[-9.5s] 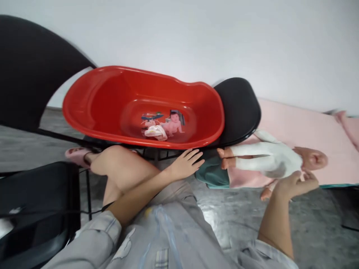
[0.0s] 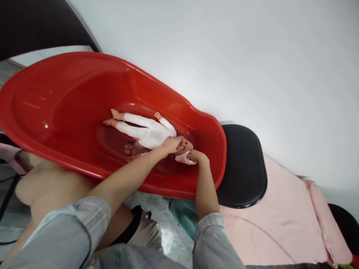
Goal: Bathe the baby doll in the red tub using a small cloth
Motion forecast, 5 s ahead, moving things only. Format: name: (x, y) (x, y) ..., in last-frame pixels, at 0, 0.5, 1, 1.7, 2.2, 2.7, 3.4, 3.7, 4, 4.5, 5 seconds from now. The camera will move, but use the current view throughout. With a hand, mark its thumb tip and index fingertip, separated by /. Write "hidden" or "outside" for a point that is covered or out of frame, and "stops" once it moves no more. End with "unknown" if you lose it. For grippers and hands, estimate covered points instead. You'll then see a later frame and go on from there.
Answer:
small white washcloth: hidden hidden (171, 164) (171, 164) (174, 155) (177, 146) (175, 134) (175, 131) (177, 136) (177, 139) (163, 142)
left hand: (178, 152)/(184, 138) (179, 152)/(183, 137) (175, 152)/(184, 138) (174, 162)/(177, 157) unknown

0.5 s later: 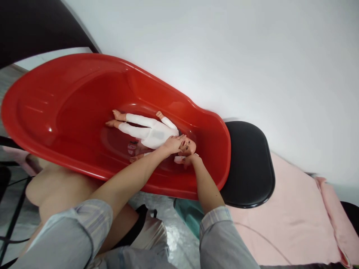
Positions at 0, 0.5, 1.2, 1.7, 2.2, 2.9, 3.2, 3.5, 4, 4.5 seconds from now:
small white washcloth: hidden (173, 163) (173, 163) (176, 154) (179, 145) (177, 133) (176, 130) (179, 134) (179, 137) (165, 141)
left hand: (181, 151)/(185, 136) (178, 151)/(187, 137) (177, 161)/(180, 156) unknown

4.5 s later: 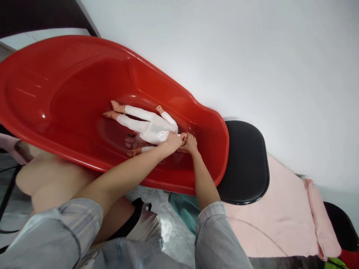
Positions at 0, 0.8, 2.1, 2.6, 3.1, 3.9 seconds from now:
small white washcloth: (164, 136) hidden (166, 138) (167, 145) (169, 154) (179, 134)

